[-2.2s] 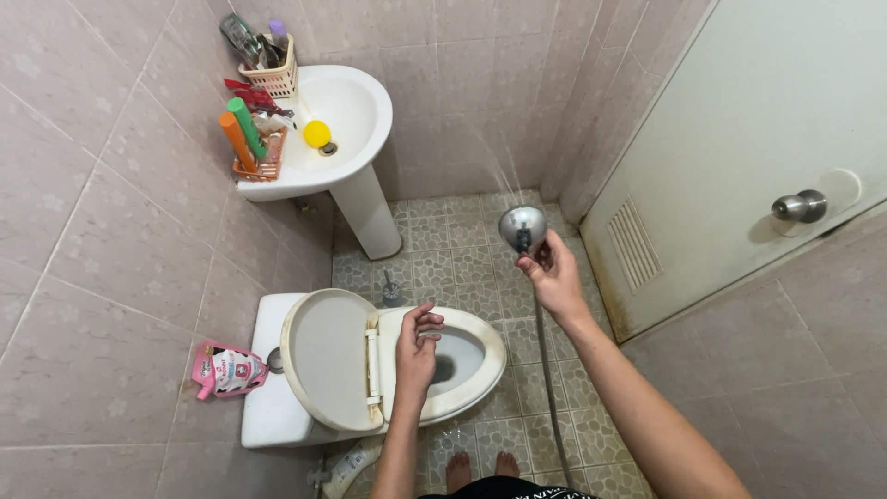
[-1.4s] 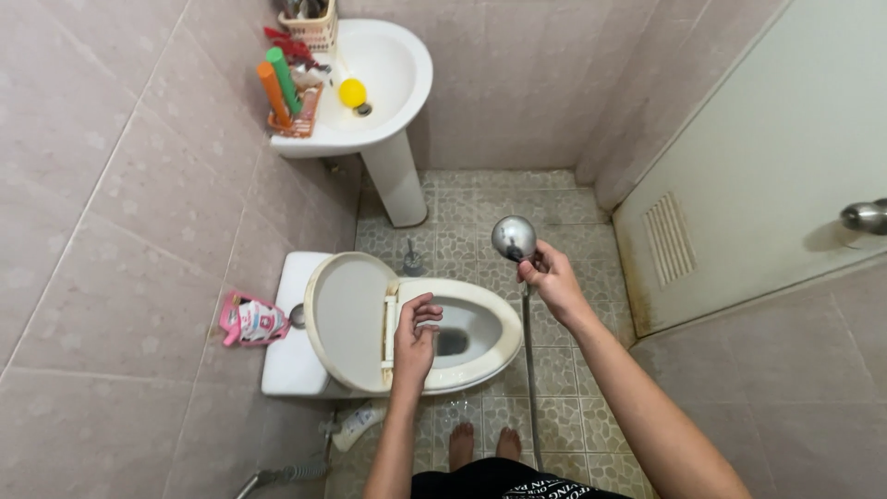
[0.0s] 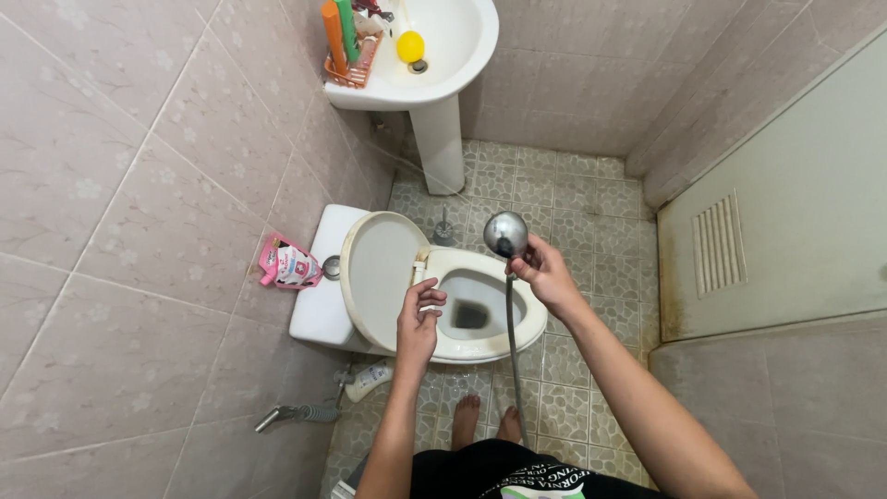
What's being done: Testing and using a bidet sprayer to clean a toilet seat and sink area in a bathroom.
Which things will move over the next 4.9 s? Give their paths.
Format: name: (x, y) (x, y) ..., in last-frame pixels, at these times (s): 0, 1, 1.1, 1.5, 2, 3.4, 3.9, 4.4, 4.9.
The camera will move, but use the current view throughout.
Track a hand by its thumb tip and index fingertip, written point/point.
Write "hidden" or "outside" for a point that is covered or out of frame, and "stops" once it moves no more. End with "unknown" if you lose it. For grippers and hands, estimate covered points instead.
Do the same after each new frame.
chrome handheld shower head with hose: (506, 234) (547, 231) (555, 230) (543, 230) (568, 174) (578, 242) (647, 257) (673, 266) (618, 274)
left hand: (432, 314)/(435, 283) (444, 312)/(450, 282) (447, 312)/(454, 280) (449, 308)/(457, 277) (437, 313)/(444, 281) (449, 319)/(457, 294) (487, 316)/(501, 293) (516, 316)/(533, 297) (500, 327)/(518, 303)
right hand: (507, 260)/(509, 250) (543, 257)/(543, 247) (550, 256)/(552, 245) (542, 255)/(542, 244) (565, 202)/(565, 185) (568, 271)/(575, 259) (625, 283)/(646, 280) (663, 289)/(667, 280) (616, 296)/(615, 282)

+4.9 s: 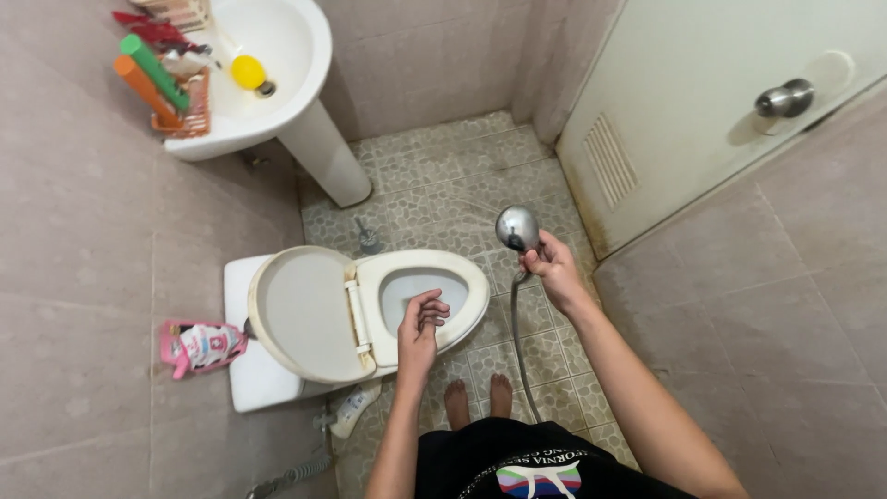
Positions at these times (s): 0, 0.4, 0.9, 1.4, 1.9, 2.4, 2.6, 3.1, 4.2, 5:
chrome handheld shower head with hose: (517, 229) (483, 231) (528, 228) (575, 224) (589, 243) (601, 256) (606, 261) (616, 260) (563, 228) (593, 233)
left hand: (431, 321)/(439, 292) (417, 328)/(422, 301) (434, 319)/(442, 292) (456, 313)/(469, 284) (477, 306)/(492, 280) (491, 303)/(508, 279) (494, 303)/(513, 280) (499, 302)/(519, 280) (468, 298)/(485, 273) (482, 298)/(500, 273)
right hand: (523, 250)/(518, 237) (492, 253)/(487, 242) (533, 250)/(532, 243) (569, 251)/(574, 235) (586, 268)/(588, 257) (601, 279)/(601, 275) (603, 282)/(603, 277) (611, 285)/(615, 269) (551, 258)/(562, 231) (589, 256)/(589, 241)

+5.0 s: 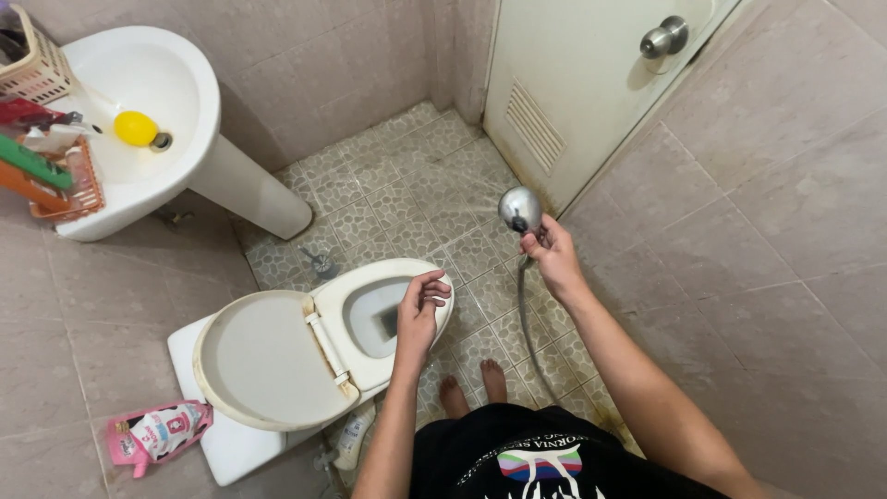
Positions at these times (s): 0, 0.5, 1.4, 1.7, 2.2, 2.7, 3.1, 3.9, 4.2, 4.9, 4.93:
chrome handheld shower head with hose: (520, 211) (464, 223) (502, 221) (530, 220) (556, 228) (625, 243) (709, 291) (707, 369) (671, 360) (587, 267) (585, 260)
left hand: (431, 303)/(441, 274) (407, 317)/(413, 287) (412, 312)/(420, 282) (429, 298)/(440, 270) (462, 272)/(477, 251) (568, 230)/(586, 217) (689, 265)/(702, 262) (718, 353)/(727, 364) (685, 347)/(700, 365) (609, 218)/(619, 233) (608, 213)/(617, 228)
right hand: (522, 234)/(519, 220) (476, 242)/(471, 233) (507, 245)/(506, 234) (533, 246)/(534, 231) (559, 250)/(557, 245) (623, 261)/(620, 259) (699, 306)/(694, 306) (683, 353)/(689, 362) (649, 340)/(667, 368) (568, 249)/(585, 267) (566, 243)/(583, 261)

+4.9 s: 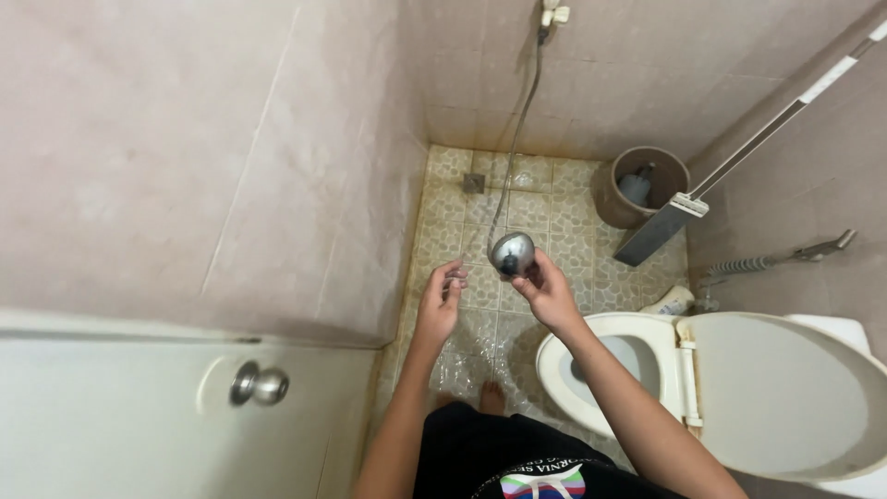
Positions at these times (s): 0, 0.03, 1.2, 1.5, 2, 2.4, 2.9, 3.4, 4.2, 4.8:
chrome handheld shower head with hose: (513, 254) (509, 261) (561, 365) (627, 354) (657, 322) (725, 305) (696, 270) (783, 319) (824, 375) (780, 332)
left hand: (457, 279)/(459, 262) (453, 284)/(455, 267) (462, 387)/(472, 371) (500, 377)/(510, 361) (540, 350)/(550, 335) (576, 323)/(587, 310) (599, 268)/(612, 261) (633, 275)/(649, 272) (692, 317)/(708, 317) (653, 293)/(668, 290)
right hand: (514, 279)/(513, 255) (511, 285)/(511, 261) (543, 389)/(557, 367) (601, 375)/(623, 351) (630, 346)/(648, 328) (690, 319)/(719, 318) (666, 282)/(691, 274) (735, 313)/(763, 323) (779, 366)/(791, 378) (740, 335)/(763, 339)

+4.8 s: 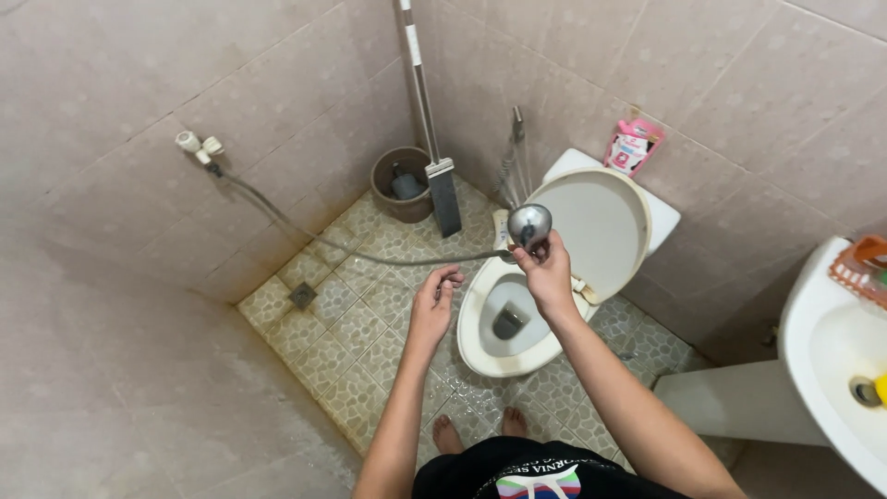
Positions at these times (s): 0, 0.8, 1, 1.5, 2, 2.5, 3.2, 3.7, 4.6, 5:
chrome handheld shower head with hose: (529, 226) (425, 262) (409, 270) (345, 295) (288, 327) (290, 317) (409, 209) (529, 185) (735, 319) (752, 401)
left hand: (450, 280)/(456, 268) (401, 302)/(404, 287) (389, 307)/(391, 292) (325, 347)/(324, 331) (277, 402)/(274, 382) (273, 402)/(271, 380) (336, 326)/(339, 309) (416, 279)/(422, 261) (607, 307)/(624, 298) (664, 365)/(683, 357)
right hand: (517, 249)/(528, 239) (435, 284)/(429, 266) (420, 291)/(410, 266) (366, 315)/(349, 292) (305, 346)/(289, 319) (311, 344)/(297, 318) (405, 244)/(411, 218) (511, 217)/(528, 196) (684, 318)/(716, 315) (701, 390)/(712, 391)

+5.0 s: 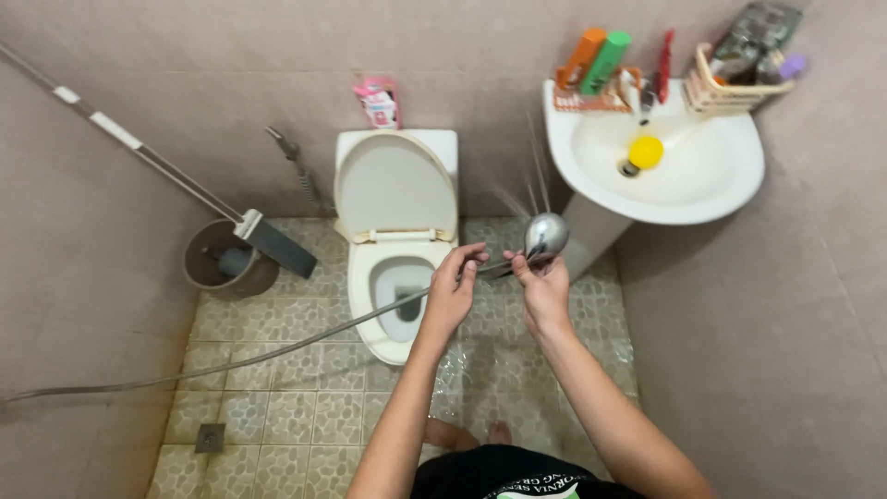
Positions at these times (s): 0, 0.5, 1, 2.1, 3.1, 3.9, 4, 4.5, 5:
chrome handheld shower head with hose: (546, 237) (589, 286) (604, 319) (543, 300) (442, 273) (388, 228) (375, 220) (267, 237) (255, 230)
left hand: (473, 259)/(481, 244) (518, 293)/(528, 281) (549, 296)/(561, 289) (494, 309)/(506, 301) (401, 323)/(408, 309) (315, 299)/(314, 277) (302, 296)/(293, 272) (218, 353)/(203, 331) (208, 388)/(192, 369)
right hand: (516, 255)/(523, 250) (556, 302)/(567, 292) (559, 325)/(588, 317) (523, 328)/(528, 317) (449, 300)/(443, 293) (376, 262)/(383, 233) (364, 254)/(369, 225) (274, 273)/(262, 243) (265, 270)/(263, 242)

